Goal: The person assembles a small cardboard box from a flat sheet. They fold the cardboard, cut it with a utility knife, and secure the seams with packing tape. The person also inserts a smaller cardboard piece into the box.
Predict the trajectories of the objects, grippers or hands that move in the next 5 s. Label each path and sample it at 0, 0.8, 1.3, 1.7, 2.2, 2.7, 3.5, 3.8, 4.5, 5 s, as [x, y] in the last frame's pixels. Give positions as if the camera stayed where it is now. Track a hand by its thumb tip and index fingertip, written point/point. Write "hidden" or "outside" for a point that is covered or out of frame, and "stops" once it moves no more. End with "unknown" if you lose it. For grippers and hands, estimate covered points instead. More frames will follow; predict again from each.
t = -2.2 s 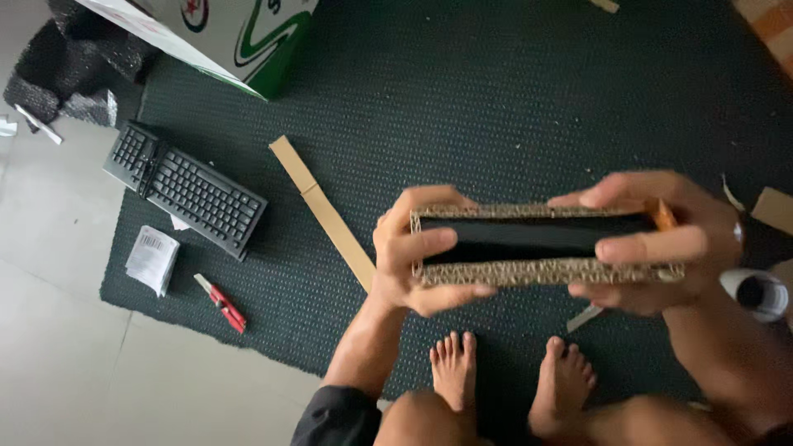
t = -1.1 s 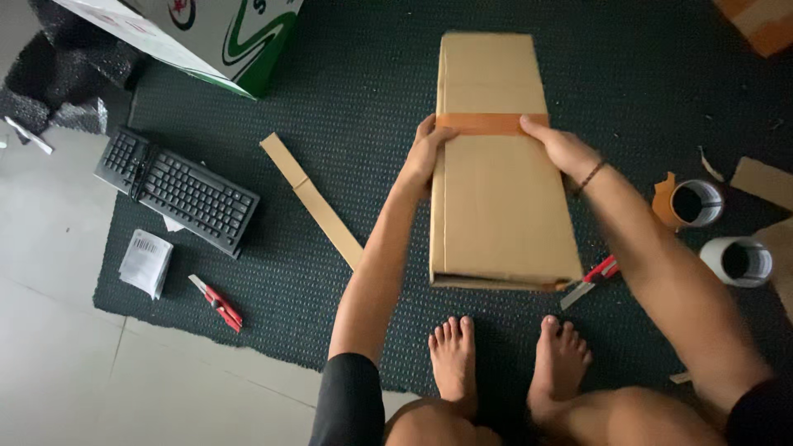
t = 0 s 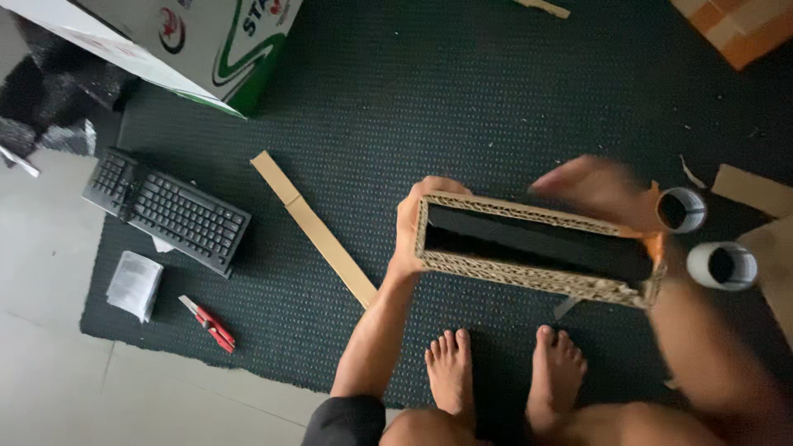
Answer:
long cardboard box with orange tape band: [535, 248] [565, 217] [543, 172] [496, 171] [485, 135] [486, 131] [489, 126] stops
long creased cardboard strip: [315, 229] [315, 229] [315, 229] [315, 229] [315, 229] [315, 229] [317, 222] [307, 247] [310, 238] [336, 257]
red utility knife with long blade: [567, 306] [567, 306] [567, 306] [567, 306] [567, 306] [567, 306] [580, 278] [433, 274] [341, 225] [295, 217]
left hand: [466, 251]/[454, 189] [503, 245]/[471, 180] [474, 219]/[449, 154] [465, 171]/[445, 155] [463, 146]/[438, 124] [457, 213]/[439, 186] [375, 266]/[348, 262] [354, 273]/[351, 264] [340, 280]/[315, 245] [356, 247]/[353, 240]
right hand: [571, 226]/[589, 162] [471, 155]/[452, 120] [550, 223]/[554, 180] [525, 156]/[534, 143] [493, 129]/[526, 93] [515, 207]/[534, 183] [616, 284]/[619, 265] [535, 247]/[543, 242] [426, 194]/[428, 185] [415, 170]/[419, 156]

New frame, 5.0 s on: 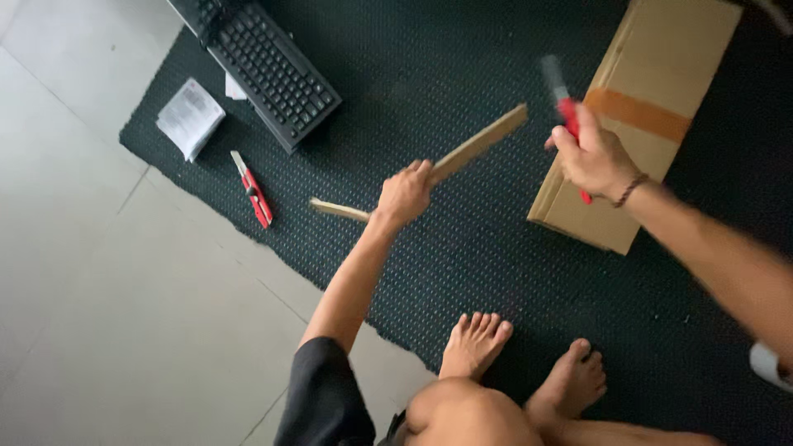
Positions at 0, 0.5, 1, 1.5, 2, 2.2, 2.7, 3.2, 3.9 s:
long creased cardboard strip: [419, 183] [420, 187] [420, 186] [422, 187] [421, 187] [423, 189] [424, 186] [421, 186] [372, 202]
red utility knife with long blade: [569, 121] [479, 191] [479, 185] [473, 189] [473, 188] [472, 186] [471, 188] [470, 193] [511, 242]
left hand: [432, 182]/[431, 173] [438, 186]/[436, 180] [440, 184]/[435, 179] [448, 181]/[440, 177] [449, 180]/[442, 176] [449, 181]/[442, 177] [448, 182]/[443, 180] [445, 183]/[443, 181] [425, 183]/[425, 169]
right hand: [551, 129]/[560, 116] [476, 201]/[483, 191] [476, 198]/[483, 189] [471, 204]/[478, 193] [473, 202]/[481, 194] [470, 201]/[480, 194] [472, 204]/[481, 199] [469, 205]/[478, 200] [500, 255]/[517, 232]

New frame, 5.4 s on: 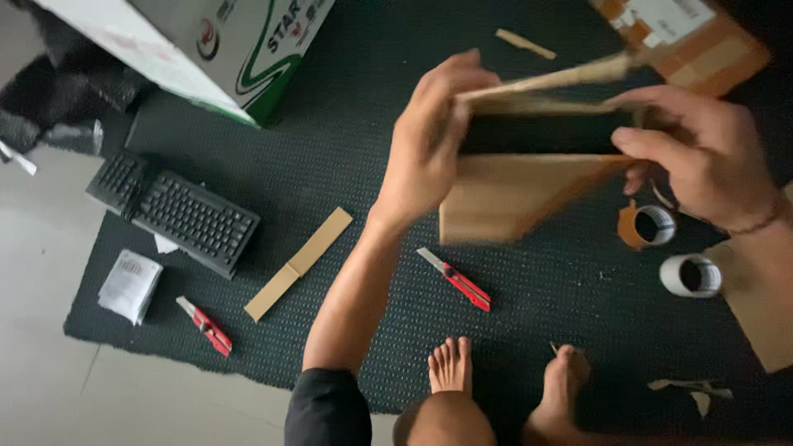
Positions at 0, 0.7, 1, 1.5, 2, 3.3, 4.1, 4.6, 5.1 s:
long cardboard box with orange tape band: [527, 176] [577, 248] [572, 188] [563, 150] [562, 150] [630, 180] [572, 208] [526, 207] [510, 197]
short rectangular cardboard piece: [551, 79] [568, 209] [565, 221] [575, 223] [575, 219] [615, 226] [592, 258] [556, 262] [542, 257]
orange packing tape roll: [647, 225] [647, 225] [647, 225] [647, 225] [647, 225] [647, 225] [739, 368] [622, 353] [640, 320]
left hand: [468, 112]/[496, 86] [510, 263]/[493, 229] [506, 274]/[501, 240] [535, 264]/[524, 237] [527, 266]/[524, 225] [559, 293]/[568, 270] [533, 303]/[526, 283] [540, 310]/[554, 305] [549, 314]/[538, 314]
right hand: [622, 138]/[612, 120] [622, 249]/[636, 223] [625, 260]/[634, 243] [626, 270]/[645, 252] [623, 275]/[645, 251] [666, 231]/[649, 216] [685, 298]/[663, 281] [577, 293]/[553, 243] [554, 252]/[552, 221]

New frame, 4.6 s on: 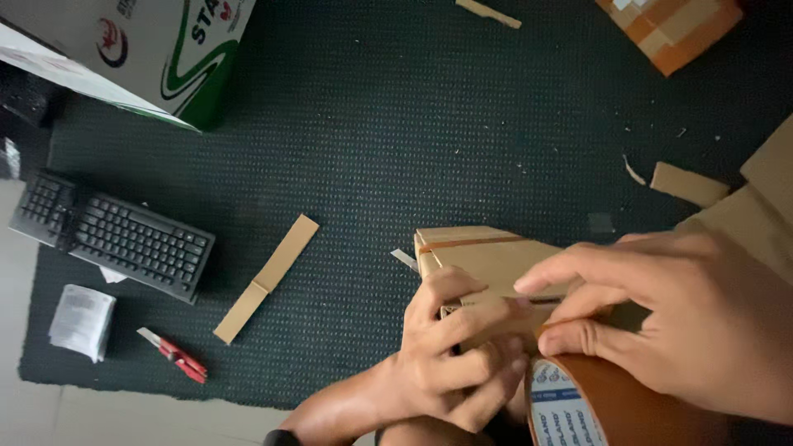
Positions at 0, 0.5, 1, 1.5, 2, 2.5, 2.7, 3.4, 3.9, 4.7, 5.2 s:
long cardboard box with orange tape band: [489, 263] [473, 245] [474, 240] [498, 254] [492, 239] [488, 230] [491, 229] [488, 223] [536, 197] [548, 199] [619, 227]
short rectangular cardboard piece: [527, 320] [509, 308] [493, 297] [493, 276] [492, 253] [489, 251] [492, 249] [493, 246] [550, 229] [559, 253] [619, 251]
orange packing tape roll: [601, 406] [614, 353] [630, 351] [593, 273] [603, 266] [604, 242] [608, 247] [607, 249] [595, 352] [531, 369] [502, 348]
left hand: [513, 362]/[527, 365] [523, 361]/[511, 365] [515, 360]/[517, 357] [508, 322]/[505, 310] [503, 270]/[497, 256] [509, 261]/[496, 235] [508, 265]/[500, 237] [512, 282]/[497, 249] [521, 287]/[495, 252] [519, 348]/[508, 309] [592, 290]/[568, 207]
right hand: [552, 341]/[524, 281] [526, 284]/[524, 237] [524, 280]/[538, 231] [559, 141]/[555, 131] [641, 221]/[541, 214] [611, 144]/[553, 186] [624, 150]/[563, 196] [627, 180]/[559, 222] [591, 374]/[585, 329] [534, 380]/[536, 337] [520, 320]/[502, 304]

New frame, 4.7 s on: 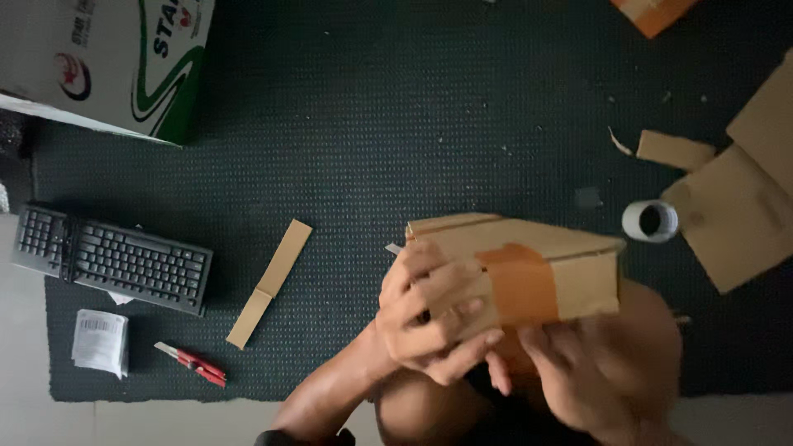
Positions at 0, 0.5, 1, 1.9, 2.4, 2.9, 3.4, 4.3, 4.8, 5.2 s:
long cardboard box with orange tape band: [514, 242] [575, 262] [565, 262] [502, 289] [517, 294] stops
short rectangular cardboard piece: [527, 291] [579, 281] [568, 277] [507, 280] [518, 288] stops
red utility knife with long blade: [393, 249] [393, 249] [393, 249] [393, 249] [393, 249] [393, 249] [661, 283] [622, 299] [635, 273] [588, 252]
orange packing tape roll: [523, 359] [496, 338] [514, 358] [497, 342] [495, 339] [500, 331] [508, 332] [510, 334] [506, 336] [496, 333]
left hand: [501, 365]/[488, 333] [566, 305]/[540, 230] [567, 300]/[514, 208] [495, 331]/[475, 283] [489, 291]/[510, 281] [471, 287]/[509, 285] [506, 312]/[512, 276] [503, 312]/[508, 297] [503, 323]/[502, 301] [500, 323]/[494, 297]
right hand: [527, 367]/[527, 326] [512, 310]/[495, 293] [588, 317]/[592, 288] [496, 310]/[531, 270] [530, 326]/[517, 267] [526, 335]/[519, 315] [636, 296]/[616, 280] [651, 304]/[641, 266] [654, 287]/[652, 264] [579, 234]/[583, 229]

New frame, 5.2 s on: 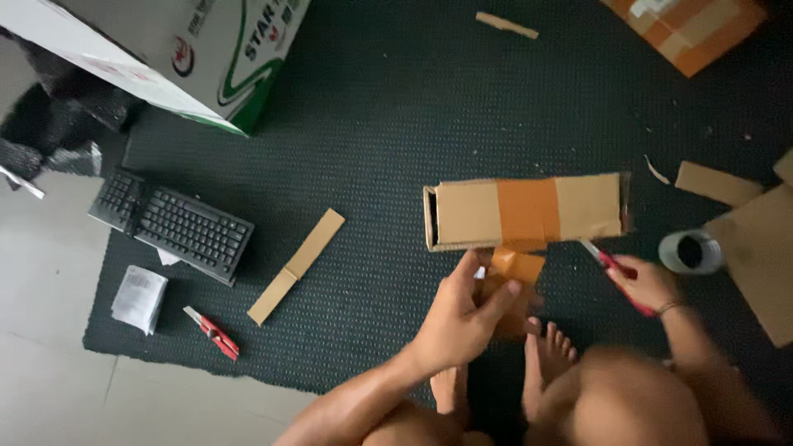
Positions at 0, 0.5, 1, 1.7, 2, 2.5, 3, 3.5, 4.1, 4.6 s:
long cardboard box with orange tape band: [527, 213] [486, 211] [504, 188] [488, 221] [511, 244] [499, 233] [499, 233] [499, 233] [501, 263] [505, 255]
short rectangular cardboard piece: [529, 209] [486, 189] [507, 148] [488, 220] [517, 245] [543, 166] hidden hidden hidden hidden
orange packing tape roll: [508, 297] [487, 302] [438, 209] [428, 220] [447, 235] [552, 274] [575, 346] [579, 304] [575, 322] [558, 344]
left hand: [513, 285]/[510, 265] [502, 307]/[499, 297] [459, 202]/[430, 186] [490, 231]/[435, 194] [506, 255]/[434, 204] [561, 318]/[505, 198] [553, 343]/[578, 301] [595, 321]/[614, 324] [582, 364]/[578, 378] [537, 383]/[548, 364]
right hand: [610, 259]/[615, 257] [484, 240]/[464, 145] [503, 213]/[537, 141] [528, 252]/[518, 215] [549, 266]/[546, 197] [560, 250]/[564, 227] [536, 114]/[525, 109] [522, 131]/[513, 74] [511, 177]/[506, 154] [539, 145]/[487, 180]

